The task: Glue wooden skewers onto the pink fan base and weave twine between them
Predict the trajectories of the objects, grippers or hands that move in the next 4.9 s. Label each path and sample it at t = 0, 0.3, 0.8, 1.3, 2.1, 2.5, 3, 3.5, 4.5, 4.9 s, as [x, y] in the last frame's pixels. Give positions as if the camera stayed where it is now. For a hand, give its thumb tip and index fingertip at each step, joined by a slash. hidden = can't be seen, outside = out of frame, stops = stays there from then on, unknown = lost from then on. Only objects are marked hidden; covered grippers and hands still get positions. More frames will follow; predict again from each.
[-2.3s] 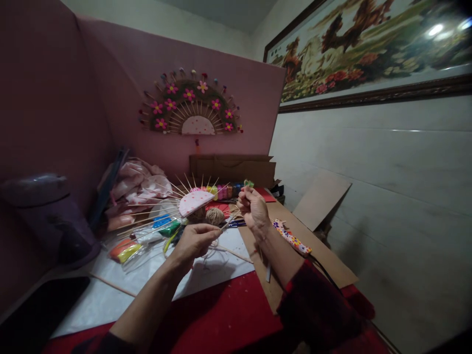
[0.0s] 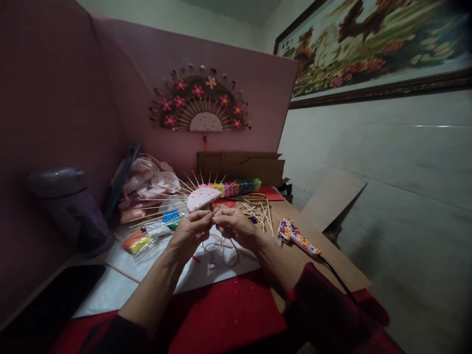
left hand: [216, 215]/[213, 216] [213, 214]/[207, 222] [213, 212]/[208, 217] [208, 209]/[205, 214] [213, 212]/[211, 216] [210, 209]/[205, 214] [213, 213]/[208, 217] [197, 205]/[193, 208] [214, 216]/[212, 220] [218, 218]/[214, 222]

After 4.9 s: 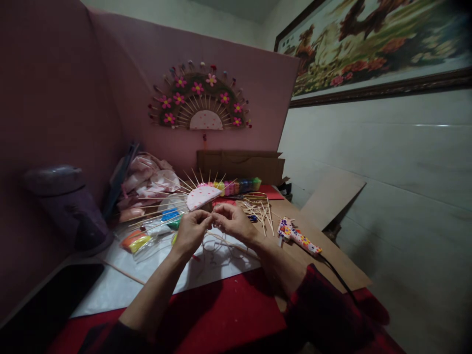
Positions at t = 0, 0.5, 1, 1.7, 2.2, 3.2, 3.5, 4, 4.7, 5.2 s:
left hand: [218, 217]/[214, 221] [217, 211]/[214, 216] [217, 213]/[212, 219] [218, 216]/[212, 219] [218, 214]/[211, 217] [220, 214]/[215, 213] [218, 211]/[214, 211] [210, 210]/[208, 216] [209, 210]/[209, 217] [210, 214]/[211, 218]
right hand: [211, 213]/[215, 216] [213, 214]/[215, 217] [212, 220]/[216, 223] [219, 220]/[216, 224] [218, 218]/[217, 221] [210, 215]/[209, 217] [212, 213]/[214, 220] [212, 217]/[214, 222] [213, 211]/[212, 221] [213, 224]/[216, 225]

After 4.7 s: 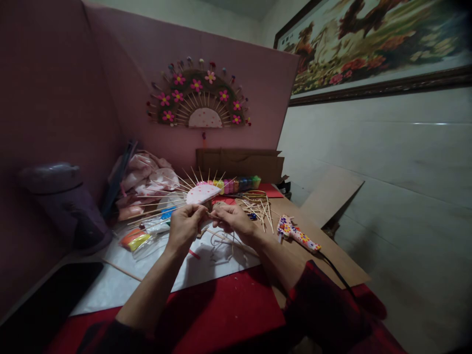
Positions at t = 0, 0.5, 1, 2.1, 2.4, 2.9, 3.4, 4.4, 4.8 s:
right hand: [212, 209]/[212, 219] [212, 222]/[215, 222] [214, 216]/[216, 217] [213, 220]/[211, 218] [218, 217]/[209, 218] [212, 215]/[211, 213] [214, 218]/[219, 220] [216, 219]/[215, 222] [220, 217]/[214, 217]

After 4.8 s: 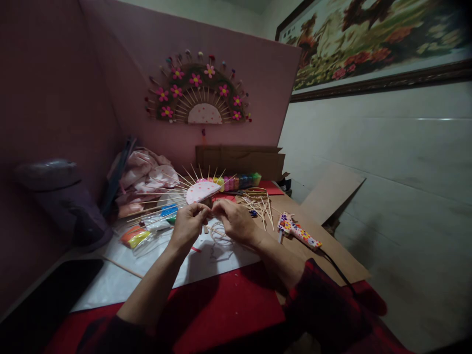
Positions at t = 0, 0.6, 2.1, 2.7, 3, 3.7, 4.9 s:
right hand: [220, 214]/[214, 214] [219, 211]/[217, 215] [211, 213]/[215, 218] [210, 208]/[215, 213] [210, 216]/[211, 220] [212, 210]/[209, 213] [213, 217]/[213, 218]

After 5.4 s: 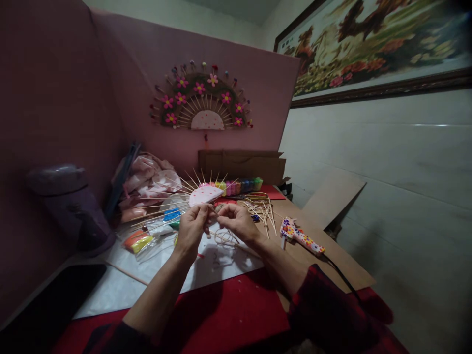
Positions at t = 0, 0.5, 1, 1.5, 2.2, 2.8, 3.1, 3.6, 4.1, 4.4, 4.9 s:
left hand: [212, 205]/[214, 209] [220, 214]/[221, 212] [217, 212]/[215, 216] [214, 209]/[209, 213] [210, 206]/[205, 206] [219, 211]/[215, 216] stops

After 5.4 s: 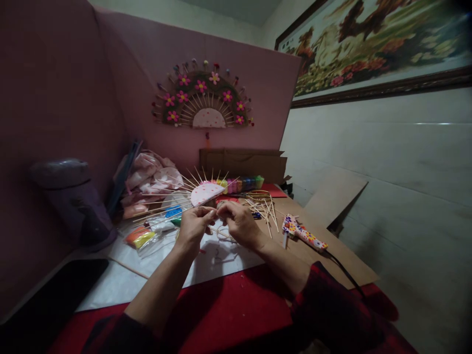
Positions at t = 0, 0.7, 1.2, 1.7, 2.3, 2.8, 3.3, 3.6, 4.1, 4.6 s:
left hand: [220, 211]/[218, 213] [223, 213]/[220, 218] [221, 213]/[218, 217] [216, 213]/[215, 216] [217, 206]/[208, 207] [223, 209]/[216, 211] [221, 210]/[217, 214] [221, 210]/[216, 214] [218, 209]/[212, 211] [221, 207]/[217, 211]

